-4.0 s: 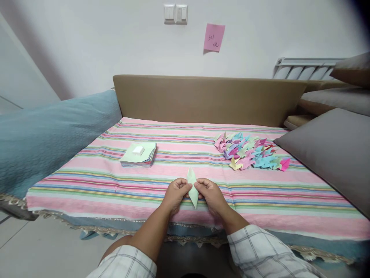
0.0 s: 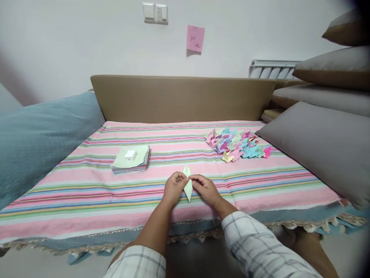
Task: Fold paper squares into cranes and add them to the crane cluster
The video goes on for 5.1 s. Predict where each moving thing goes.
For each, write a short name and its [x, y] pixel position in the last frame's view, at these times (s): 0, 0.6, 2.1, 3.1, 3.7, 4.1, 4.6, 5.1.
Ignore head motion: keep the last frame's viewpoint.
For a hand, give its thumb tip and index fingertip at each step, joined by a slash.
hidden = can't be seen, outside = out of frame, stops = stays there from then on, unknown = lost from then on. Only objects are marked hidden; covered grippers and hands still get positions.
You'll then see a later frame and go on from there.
light green origami paper: [188, 185] [191, 185] [190, 183] [194, 190] [192, 189] [192, 186] [190, 187] [189, 185]
right hand: [193, 182]/[189, 178] [193, 184]/[191, 177] [192, 178]/[192, 171] [194, 179]/[196, 183] [193, 182]/[193, 182] [193, 180]/[193, 179] [194, 182]/[189, 178] [194, 184]/[189, 178]

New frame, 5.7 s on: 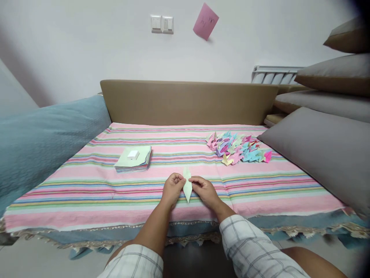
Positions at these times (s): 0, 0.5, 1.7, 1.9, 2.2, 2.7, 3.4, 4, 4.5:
light green origami paper: [187, 185] [191, 181] [188, 175] [187, 174] [186, 177] [185, 180] [185, 186] [187, 179] [189, 180]
left hand: [187, 179]/[182, 179] [189, 186]/[188, 176] [187, 179]/[185, 181] [188, 179]/[184, 180] [189, 182]/[185, 174] [190, 180]/[186, 182] [189, 180]/[185, 184] [193, 186]/[186, 177] [195, 190]/[188, 177]

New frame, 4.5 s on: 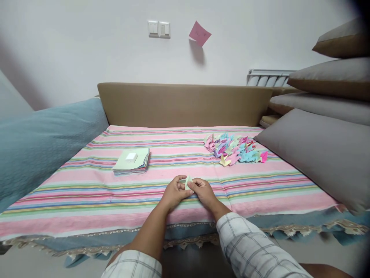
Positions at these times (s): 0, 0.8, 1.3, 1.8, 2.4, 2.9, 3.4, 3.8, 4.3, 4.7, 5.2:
light green origami paper: [188, 182] [188, 187] [190, 183] [187, 174] [187, 172] [188, 172] [189, 173] stops
left hand: [194, 192]/[187, 179] [193, 193]/[189, 177] [193, 191]/[187, 171] [194, 178]/[185, 169] [190, 173]/[184, 177] [191, 174]/[186, 178] [191, 176]/[188, 177] [193, 179]/[192, 177] [192, 178]/[190, 180] stops
right hand: [188, 183]/[189, 188] [188, 182]/[191, 188] [188, 182]/[188, 185] [194, 176]/[192, 175] [192, 175]/[192, 175] [192, 177]/[193, 174] [194, 175]/[192, 177] [195, 173]/[193, 178] [193, 176]/[191, 179] stops

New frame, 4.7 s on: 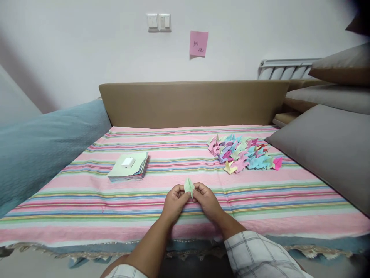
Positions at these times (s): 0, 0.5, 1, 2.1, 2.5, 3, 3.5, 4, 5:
left hand: [192, 192]/[188, 193] [191, 192]/[187, 193] [188, 191]/[188, 194] [187, 191]/[186, 185] [186, 190]/[186, 186] [187, 192]/[185, 191] [188, 191]/[185, 194] [188, 193]/[185, 196] [188, 194]/[181, 183]
right hand: [191, 190]/[190, 191] [193, 190]/[189, 190] [194, 189]/[190, 191] [190, 193]/[189, 192] [189, 194]/[189, 191] [189, 194]/[189, 192] [189, 196]/[188, 191] [188, 197]/[188, 194] [185, 199]/[187, 198]

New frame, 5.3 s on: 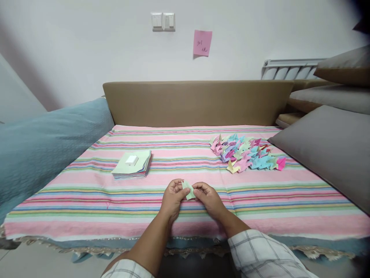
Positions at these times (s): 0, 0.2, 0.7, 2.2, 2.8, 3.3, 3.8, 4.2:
light green origami paper: [188, 190] [189, 191] [190, 192] [188, 192] [189, 190] [193, 192] [199, 196] [206, 200]
left hand: [190, 189]/[183, 182] [190, 190]/[184, 183] [192, 191]/[186, 187] [192, 189]/[183, 183] [192, 193]/[187, 182] [196, 197]/[193, 186] [203, 202]/[198, 191] [213, 207]/[206, 197]
right hand: [193, 191]/[192, 189] [194, 190]/[192, 190] [193, 190]/[194, 192] [191, 194]/[193, 187] [196, 189]/[194, 189] [197, 190]/[195, 189] [202, 195]/[198, 182] [211, 200]/[210, 196]

